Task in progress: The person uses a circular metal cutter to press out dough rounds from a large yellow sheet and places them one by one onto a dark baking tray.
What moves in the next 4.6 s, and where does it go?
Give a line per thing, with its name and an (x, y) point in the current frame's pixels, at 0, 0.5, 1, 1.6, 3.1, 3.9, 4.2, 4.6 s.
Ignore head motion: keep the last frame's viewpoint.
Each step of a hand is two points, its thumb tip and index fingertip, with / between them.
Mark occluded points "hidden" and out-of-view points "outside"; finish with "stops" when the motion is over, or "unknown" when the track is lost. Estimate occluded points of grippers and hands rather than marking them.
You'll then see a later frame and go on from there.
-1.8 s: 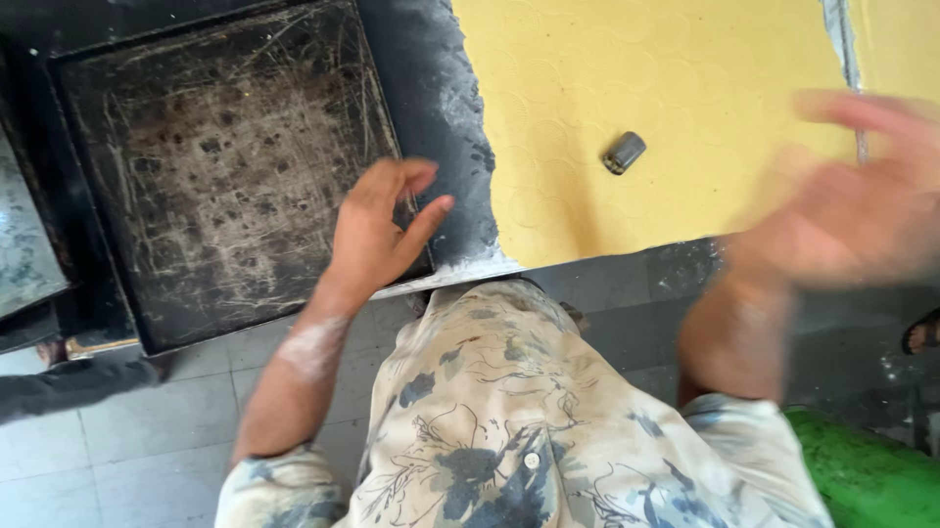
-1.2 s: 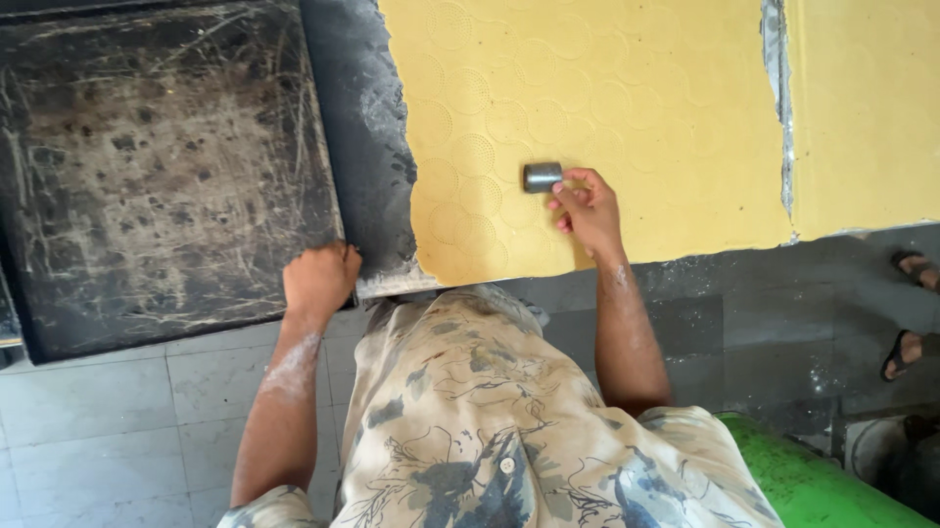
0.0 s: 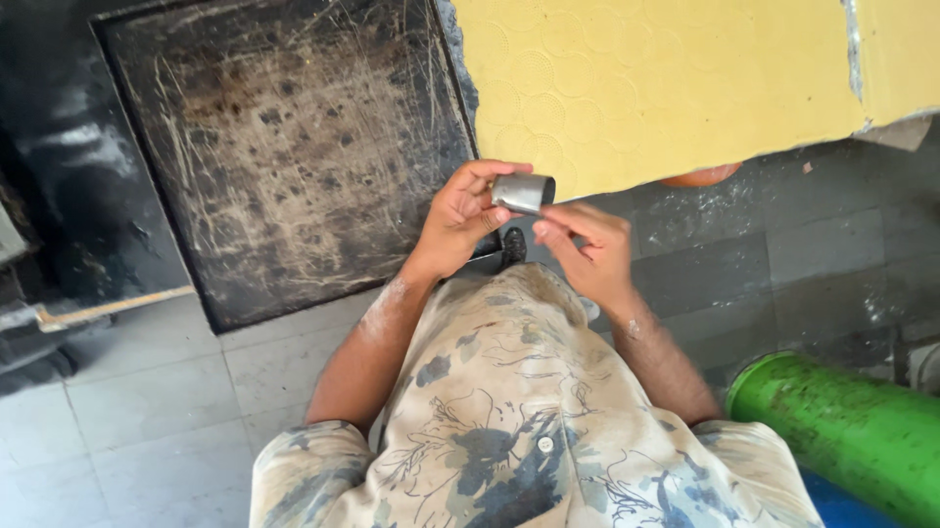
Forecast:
round metal cutter: (523, 194) (528, 205) (526, 202) (530, 191) (545, 159) (534, 142) (509, 195) (548, 166)
dark baking tray: (294, 150) (294, 150) (310, 184) (320, 188) (307, 213) stops
yellow dough round: hidden hidden hidden hidden (478, 226) (489, 226) (476, 267) (476, 267)
left hand: (508, 212)/(510, 171) (515, 233)/(507, 195) (461, 271)/(456, 265) (473, 261)/(468, 255) (488, 240)/(481, 204) (493, 232)/(486, 205) (483, 228)/(477, 187) (492, 235)/(482, 198)
right hand: (543, 225)/(539, 206) (543, 227)/(538, 226) (532, 223)/(536, 215) (530, 211)/(534, 205) (536, 184)/(539, 180) (540, 143)/(535, 148) (525, 209)/(529, 205) (537, 190)/(545, 186)

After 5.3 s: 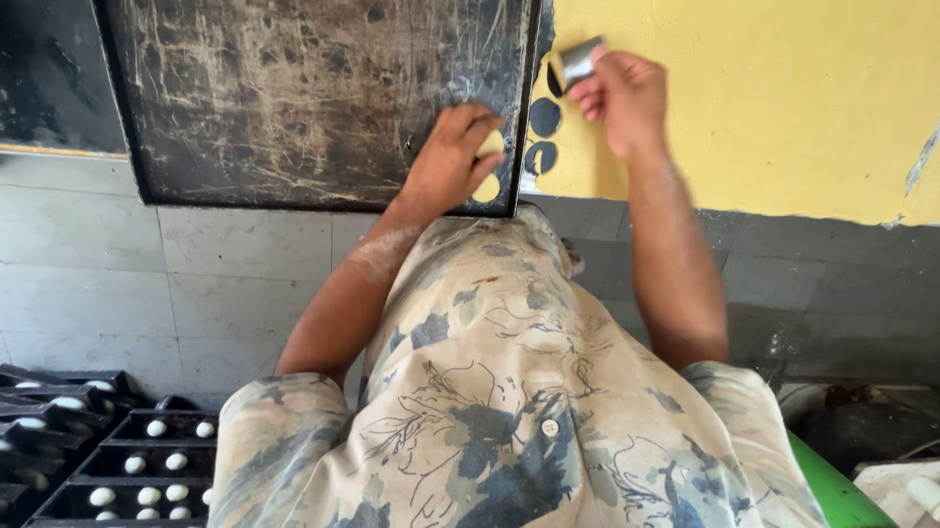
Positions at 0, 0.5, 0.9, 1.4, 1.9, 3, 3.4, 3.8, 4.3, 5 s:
round metal cutter: (582, 62) (556, 90) (572, 39) (493, 61) outside outside outside outside outside outside
yellow dough round: (492, 144) (369, 177) stops
yellow dough round: (557, 70) (479, 104) (481, 99) (376, 131) stops
yellow dough round: hidden hidden hidden (469, 22) (475, 18) (380, 86) stops
yellow dough round: hidden hidden hidden hidden hidden (385, 7) outside (383, 20) stops
left hand: (499, 155)/(503, 117) (482, 129)/(488, 73) (487, 125)/(495, 82) (454, 82)/(476, 10) (488, 68)/(493, 25) (450, 42)/outside (450, 42)/outside (408, 20)/outside (442, 5)/outside outside
right hand: (589, 62)/(579, 71) (536, 117)/(552, 119) (562, 53)/(567, 68) (503, 89)/(512, 79) (559, 11)/(566, 21) (542, 12)/(549, 20) outside (466, 14)/(472, 10) outside outside

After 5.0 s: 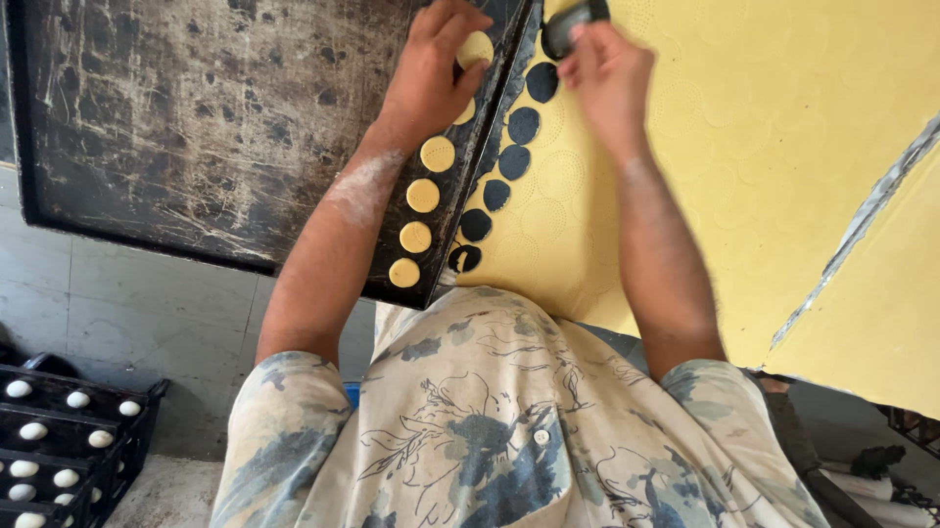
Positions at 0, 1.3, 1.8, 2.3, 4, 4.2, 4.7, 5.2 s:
round metal cutter: (576, 26) (592, 0) (495, 18) (626, 1) outside outside hidden hidden
yellow dough round: (474, 50) (589, 130) stops
yellow dough round: hidden outside (568, 37) (618, 77) stops
yellow dough round: hidden hidden hidden (496, 6) (579, 26) stops
left hand: (480, 61)/(484, 22) (508, 31)/outside (463, 29)/outside (479, 20)/outside outside outside outside outside
right hand: (578, 33)/(571, 45) (579, 8)/(586, 22) (501, 52)/(514, 39) (620, 7)/(628, 20) outside outside outside unknown

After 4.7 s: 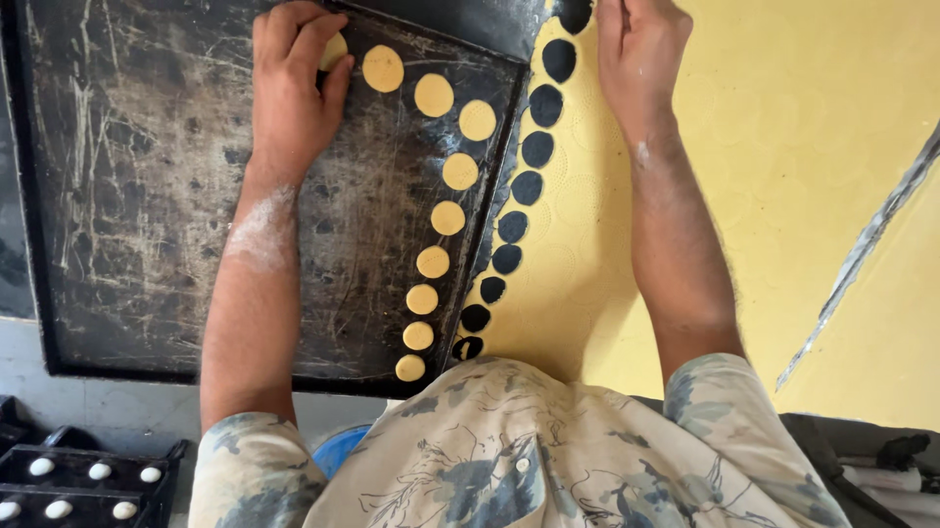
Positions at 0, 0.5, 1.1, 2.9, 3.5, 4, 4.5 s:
left hand: (342, 58)/(337, 23) (294, 57)/(279, 16) (308, 61)/(295, 12) (237, 53)/(210, 5) (228, 53)/outside (248, 48)/(246, 4) (208, 48)/outside

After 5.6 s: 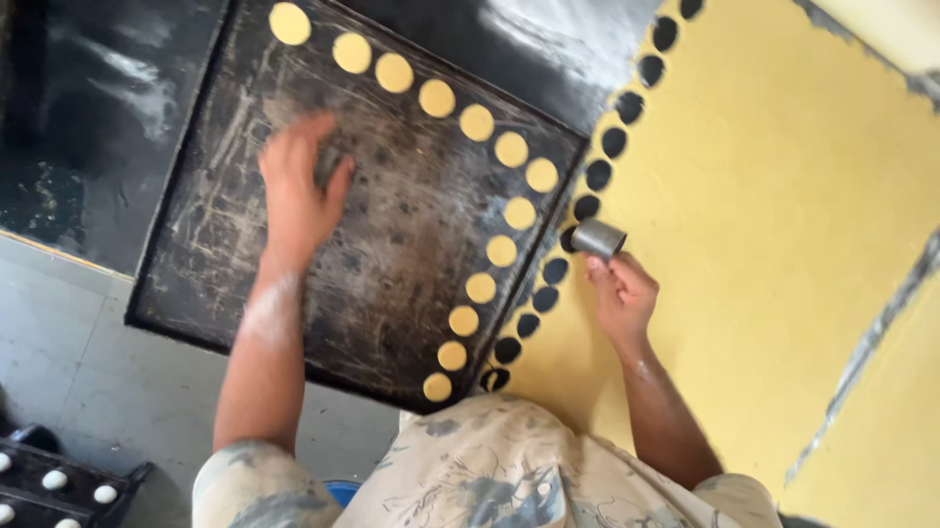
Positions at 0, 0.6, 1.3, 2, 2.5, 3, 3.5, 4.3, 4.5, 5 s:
round metal cutter: (598, 239) (656, 345) (603, 356) (592, 354) (612, 340) (620, 317) (549, 326) (629, 309) (557, 297) (635, 297)
dark baking tray: (352, 213) (403, 206) (486, 237) (517, 272) stops
yellow dough round: hidden hidden hidden (599, 360) (540, 345) (539, 347) (540, 357) stops
yellow dough round: hidden hidden hidden hidden hidden (622, 325) (542, 324) (549, 323) (516, 338) (516, 338)
yellow dough round: hidden hidden hidden hidden hidden hidden hidden (619, 308) (596, 302) (535, 285)
left hand: (347, 164)/(332, 126) (471, 342)/(481, 328) (511, 356)/(521, 339) (507, 334)/(527, 315) (511, 346)/(523, 325) (511, 344)/(521, 326) (509, 323)/(527, 291) (520, 307)/(529, 286) (508, 287)/(529, 261) (525, 291)/(535, 271)
right hand: (590, 259)/(590, 253) (645, 358)/(648, 357) (596, 366)/(601, 366) (588, 365)/(583, 360) (597, 347)/(605, 352) (630, 321)/(619, 322) (544, 340)/(557, 340) (633, 318)/(626, 314) (558, 315)/(564, 312) (625, 306)/(624, 312)

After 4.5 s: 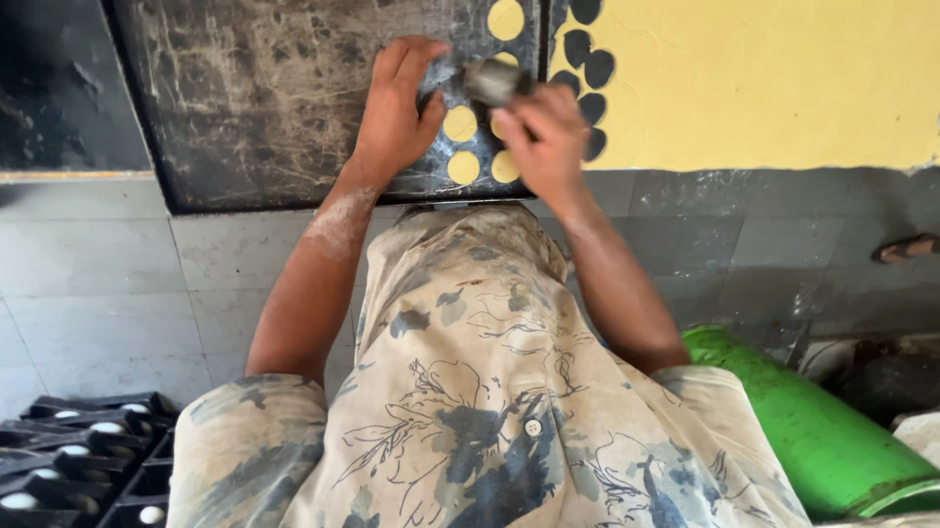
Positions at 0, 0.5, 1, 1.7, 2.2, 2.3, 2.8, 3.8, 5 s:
round metal cutter: (495, 82) (613, 40) (613, 9) (629, 4) (597, 1) (601, 2) (440, 17) outside hidden
yellow dough round: (551, 67) (455, 76) (446, 74) (432, 111) stops
yellow dough round: hidden hidden (583, 12) (430, 55) (430, 52) (433, 53) (440, 76) stops
left hand: (437, 96)/(442, 46) (466, 93)/(465, 58) (449, 77)/(444, 37) (439, 74)/(438, 38) (438, 62)/(437, 34) (439, 65)/(437, 34) (406, 42)/outside (454, 37)/(454, 5) outside
right hand: (504, 107)/(511, 99) (603, 59)/(605, 69) (609, 29)/(603, 34) (615, 38)/(622, 32) (585, 17)/(588, 27) (599, 6)/(594, 22) (458, 54)/(465, 47) outside/(600, 9) outside

